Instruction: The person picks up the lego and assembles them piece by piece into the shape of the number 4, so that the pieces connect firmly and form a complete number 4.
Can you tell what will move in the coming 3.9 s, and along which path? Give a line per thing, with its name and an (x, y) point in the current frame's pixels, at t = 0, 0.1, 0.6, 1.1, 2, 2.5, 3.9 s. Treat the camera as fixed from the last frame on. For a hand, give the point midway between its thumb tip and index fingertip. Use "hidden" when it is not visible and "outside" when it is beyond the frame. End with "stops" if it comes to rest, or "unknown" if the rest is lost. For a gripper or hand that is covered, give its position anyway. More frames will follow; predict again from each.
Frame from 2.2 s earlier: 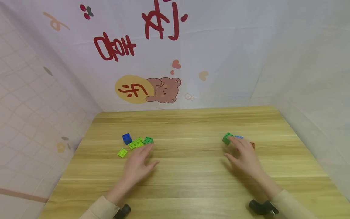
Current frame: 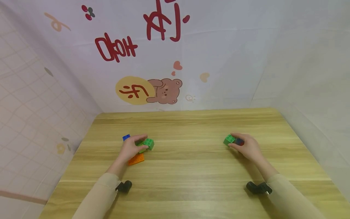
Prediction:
green square brick: (149, 144) (149, 144) (149, 144) (151, 144) (164, 148) (171, 149) (190, 143)
green square brick: (229, 141) (230, 140) (229, 138) (220, 137) (199, 148) (193, 148) (190, 152)
left hand: (147, 142) (148, 142) (148, 143) (149, 142) (163, 147) (170, 147) (189, 142)
right hand: (232, 140) (232, 140) (232, 137) (223, 137) (200, 148) (194, 148) (193, 150)

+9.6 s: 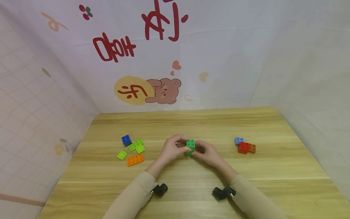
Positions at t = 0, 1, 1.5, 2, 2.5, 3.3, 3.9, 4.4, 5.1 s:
long orange plate: (135, 160) (135, 160) (135, 160) (135, 160) (135, 160) (135, 159) (135, 159) (134, 157) (145, 155)
left hand: (190, 145) (170, 152) (155, 153) (144, 153) (137, 155) (137, 160) (137, 161) (135, 158) (147, 156)

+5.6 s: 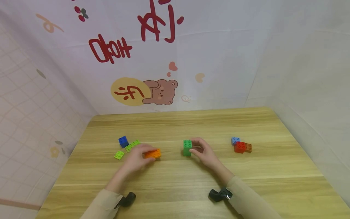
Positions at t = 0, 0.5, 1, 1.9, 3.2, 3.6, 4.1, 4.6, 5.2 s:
long orange plate: (153, 154) (165, 150) (174, 146) (183, 143) stops
left hand: (156, 155) (169, 152) (178, 147) (186, 143) stops

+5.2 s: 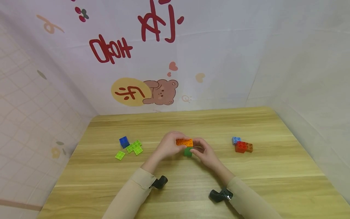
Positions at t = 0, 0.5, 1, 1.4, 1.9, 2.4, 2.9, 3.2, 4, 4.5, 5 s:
left hand: (188, 144) (188, 144) (189, 144) (188, 144) (189, 144) (189, 144) (187, 142) (182, 143) (151, 143) (137, 146) (134, 147)

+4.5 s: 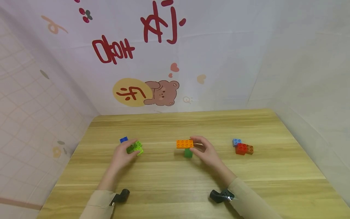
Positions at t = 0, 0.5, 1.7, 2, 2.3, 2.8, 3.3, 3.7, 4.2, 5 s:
long lime green plate: (135, 146) (135, 146) (134, 146) (133, 146) (132, 146) (135, 143) (148, 146) (159, 144) (171, 143) (179, 142)
left hand: (137, 146) (135, 147) (134, 147) (134, 147) (133, 147) (135, 145) (150, 146) (160, 146) (171, 144) (178, 143)

